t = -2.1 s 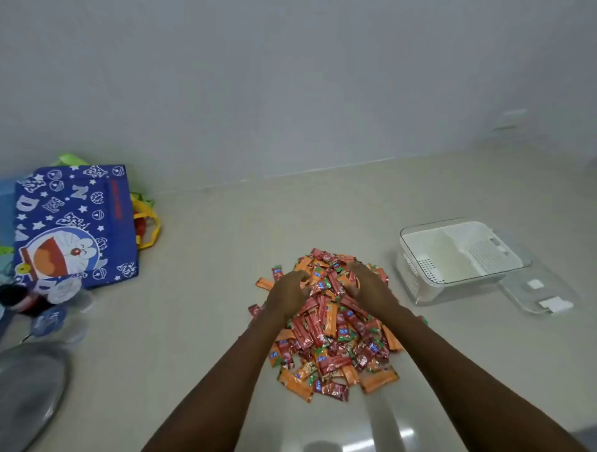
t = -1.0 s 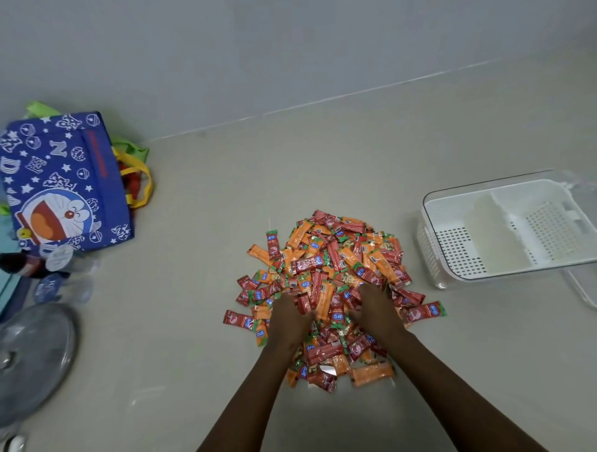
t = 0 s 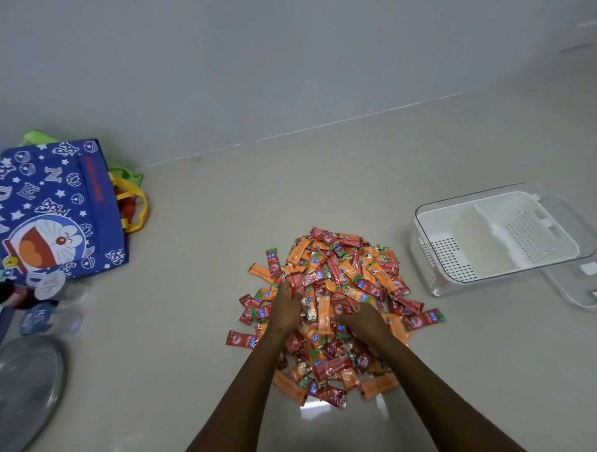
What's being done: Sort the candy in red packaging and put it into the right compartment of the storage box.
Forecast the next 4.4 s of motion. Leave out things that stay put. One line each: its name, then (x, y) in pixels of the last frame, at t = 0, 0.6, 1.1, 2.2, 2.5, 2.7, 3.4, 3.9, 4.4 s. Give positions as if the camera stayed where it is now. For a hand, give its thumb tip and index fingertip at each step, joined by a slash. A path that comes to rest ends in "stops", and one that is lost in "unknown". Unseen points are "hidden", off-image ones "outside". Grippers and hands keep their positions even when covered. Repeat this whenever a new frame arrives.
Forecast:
bunch of red candy packets: (291, 287) (305, 269) (307, 292) (265, 258) (269, 256) (248, 266) (234, 343) (226, 345) (398, 241)
bunch of red candy packets: (347, 313) (373, 280) (381, 282) (345, 256) (323, 281) (296, 301) (283, 326) (294, 335) (509, 244)
left hand: (301, 286)/(295, 281) (315, 275)/(308, 267) (330, 295)/(315, 298) (273, 261)/(268, 263) (275, 262)/(268, 260) (258, 270)/(249, 269) (241, 345)/(246, 342) (237, 344)/(241, 337) (423, 241)/(413, 239)
right hand: (336, 316)/(340, 318) (359, 290)/(371, 276) (361, 279)/(375, 266) (328, 255)/(354, 247) (307, 284)/(317, 280) (293, 313)/(292, 309) (279, 343)/(281, 336) (277, 341)/(293, 330) (484, 232)/(481, 236)

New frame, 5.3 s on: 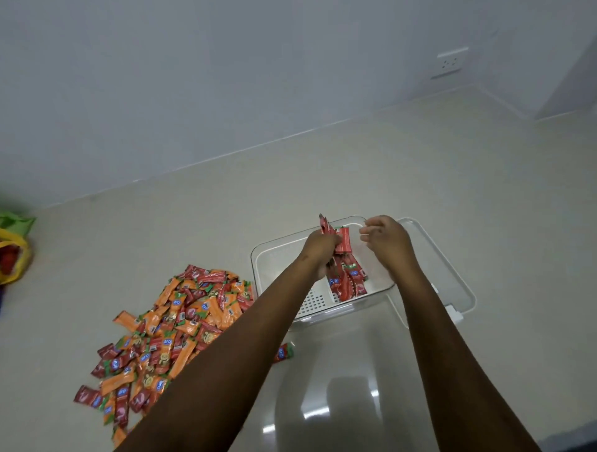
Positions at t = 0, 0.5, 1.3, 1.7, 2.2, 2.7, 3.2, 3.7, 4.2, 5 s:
bunch of red candy packets: (335, 238) (348, 271) stops
bunch of red candy packets: hidden hidden hidden (193, 369) (205, 360) (185, 345) (204, 339) (205, 369) (184, 379) (110, 404)
bunch of red candy packets: hidden hidden hidden (264, 358) (253, 348) (256, 349) (250, 361) (255, 345) (251, 384) (170, 436)
left hand: (340, 240)/(345, 239) (339, 253)/(343, 246) (160, 402)/(170, 395) (192, 375)/(191, 359) (214, 372)/(198, 353) (187, 358)/(184, 356) (206, 352)/(211, 330) (211, 380)/(210, 364) (193, 387)/(196, 381) (119, 405)/(129, 397)
right hand: (373, 233)/(364, 226) (376, 252)/(370, 247) (230, 384)/(224, 382) (265, 369)/(267, 360) (258, 353)/(257, 353) (249, 344)/(253, 351) (242, 344)/(252, 346) (247, 348)/(252, 346) (255, 362)/(243, 367) outside/(170, 438)

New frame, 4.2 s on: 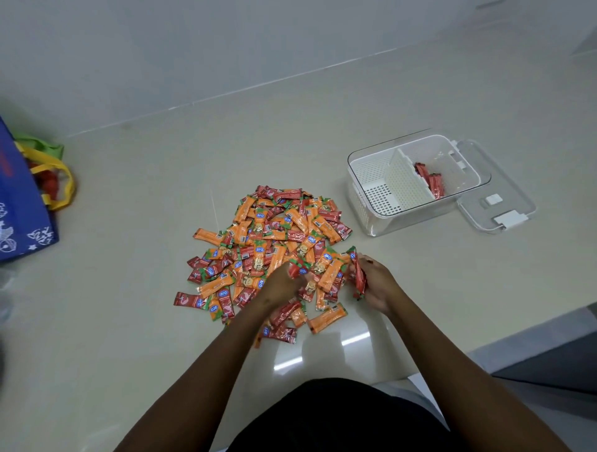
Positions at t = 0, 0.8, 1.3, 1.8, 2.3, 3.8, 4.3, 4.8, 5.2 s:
bunch of red candy packets: (297, 271) (230, 293) (183, 305) (180, 298) (165, 289) (211, 293) (212, 297) (198, 297) (234, 250)
bunch of red candy packets: (357, 274) (289, 319) (287, 317) (278, 292) (216, 257) (243, 278) (268, 263) (250, 252) (310, 236)
left hand: (310, 275)/(305, 274) (239, 296)/(240, 292) (190, 308)/(189, 317) (179, 302)/(177, 306) (169, 276)/(175, 287) (217, 296)/(212, 297) (216, 300)/(211, 299) (200, 296)/(195, 294) (243, 244)/(232, 243)
right hand: (358, 256)/(348, 261) (279, 337)/(286, 323) (282, 327)/(287, 317) (243, 289)/(275, 277) (213, 268)/(209, 259) (236, 293)/(240, 283) (245, 262)/(266, 247) (242, 257)/(249, 246) (290, 224)/(287, 228)

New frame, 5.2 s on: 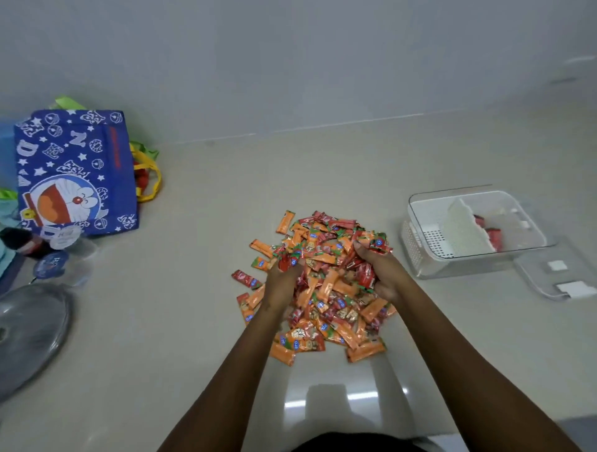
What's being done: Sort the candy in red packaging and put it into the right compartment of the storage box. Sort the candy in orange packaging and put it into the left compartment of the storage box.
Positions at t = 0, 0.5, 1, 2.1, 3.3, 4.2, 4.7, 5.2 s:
bunch of red candy packets: (290, 263) (427, 214) (438, 214) (493, 229) stops
bunch of red candy packets: (368, 262) (536, 214) (495, 230) hidden hidden hidden hidden hidden
bunch of orange candy packets: hidden hidden hidden hidden (351, 335) (338, 327) (349, 319) (378, 332)
bunch of orange candy packets: hidden hidden hidden hidden (392, 300) (397, 295) (407, 299) (408, 301)
left hand: (305, 258)/(292, 256) (457, 209)/(450, 207) (471, 207)/(464, 205) (472, 233)/(474, 226) (343, 339)/(352, 325) (342, 334)/(337, 320) (365, 331)/(348, 309) (382, 343)/(386, 327)
right hand: (352, 247)/(348, 251) (529, 196)/(518, 206) (496, 221)/(494, 225) (508, 222)/(500, 220) (387, 295)/(378, 286) (384, 302)/(381, 299) (403, 298)/(412, 301) (410, 306)/(409, 303)

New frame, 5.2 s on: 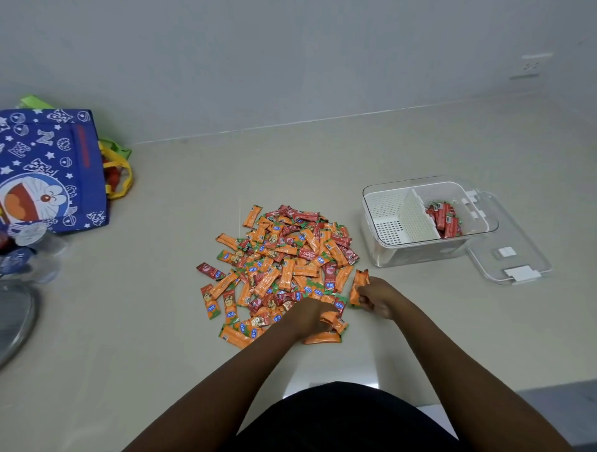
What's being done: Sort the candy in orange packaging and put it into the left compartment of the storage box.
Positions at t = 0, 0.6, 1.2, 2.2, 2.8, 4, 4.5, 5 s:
bunch of orange candy packets: (329, 318) (305, 302) (308, 318) (261, 264) (271, 258) (202, 273) (225, 272) (213, 275)
bunch of orange candy packets: (359, 287) (343, 277) (356, 282) (308, 267) (335, 248) (318, 256) (313, 278) (279, 289)
left hand: (332, 328)/(337, 313) (314, 305)/(312, 298) (321, 328)/(313, 329) (268, 270)/(257, 261) (281, 258)/(277, 258) (210, 273)/(217, 278) (232, 278)/(221, 274) (214, 280)/(211, 276)
right hand: (362, 292)/(359, 289) (337, 282)/(336, 272) (347, 273)/(349, 283) (304, 272)/(306, 270) (331, 252)/(329, 252) (307, 260)/(322, 257) (303, 266)/(304, 268) (262, 280)/(284, 272)

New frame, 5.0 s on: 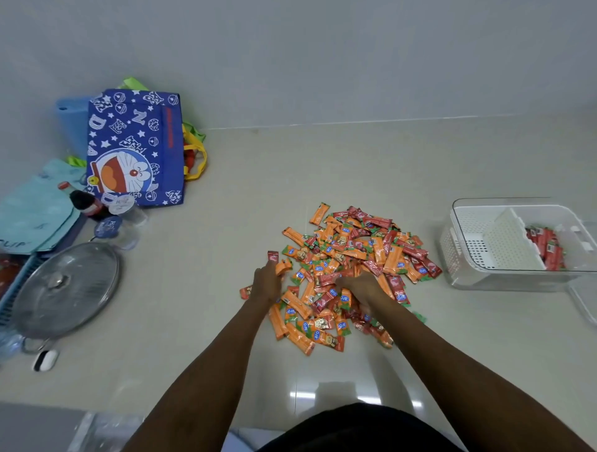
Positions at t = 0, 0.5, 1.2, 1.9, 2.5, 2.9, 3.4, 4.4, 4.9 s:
bunch of orange candy packets: (280, 268) (251, 292) (271, 290) (307, 246) (449, 209) (458, 205) (478, 245) (482, 250) (482, 250)
bunch of orange candy packets: (347, 294) (291, 297) (338, 303) (389, 292) (481, 232) (465, 254) (486, 260) stops
orange candy packet: hidden hidden hidden hidden (402, 327) (402, 327) (400, 328) (396, 329) (413, 321)
left hand: (281, 274)/(277, 269) (255, 293)/(253, 291) (270, 297)/(268, 294) (321, 249)/(318, 246) (464, 211)/(466, 207) (474, 204)/(471, 205) (490, 252)/(480, 250) (323, 294)/(329, 293) (375, 303)/(369, 298)
right hand: (334, 282)/(353, 277) (289, 308)/(294, 296) (313, 296)/(323, 293) (381, 268)/(379, 269) (475, 227)/(481, 232) (488, 232)/(486, 236) (568, 207)/(559, 209) (394, 324)/(410, 316) (409, 320)/(402, 320)

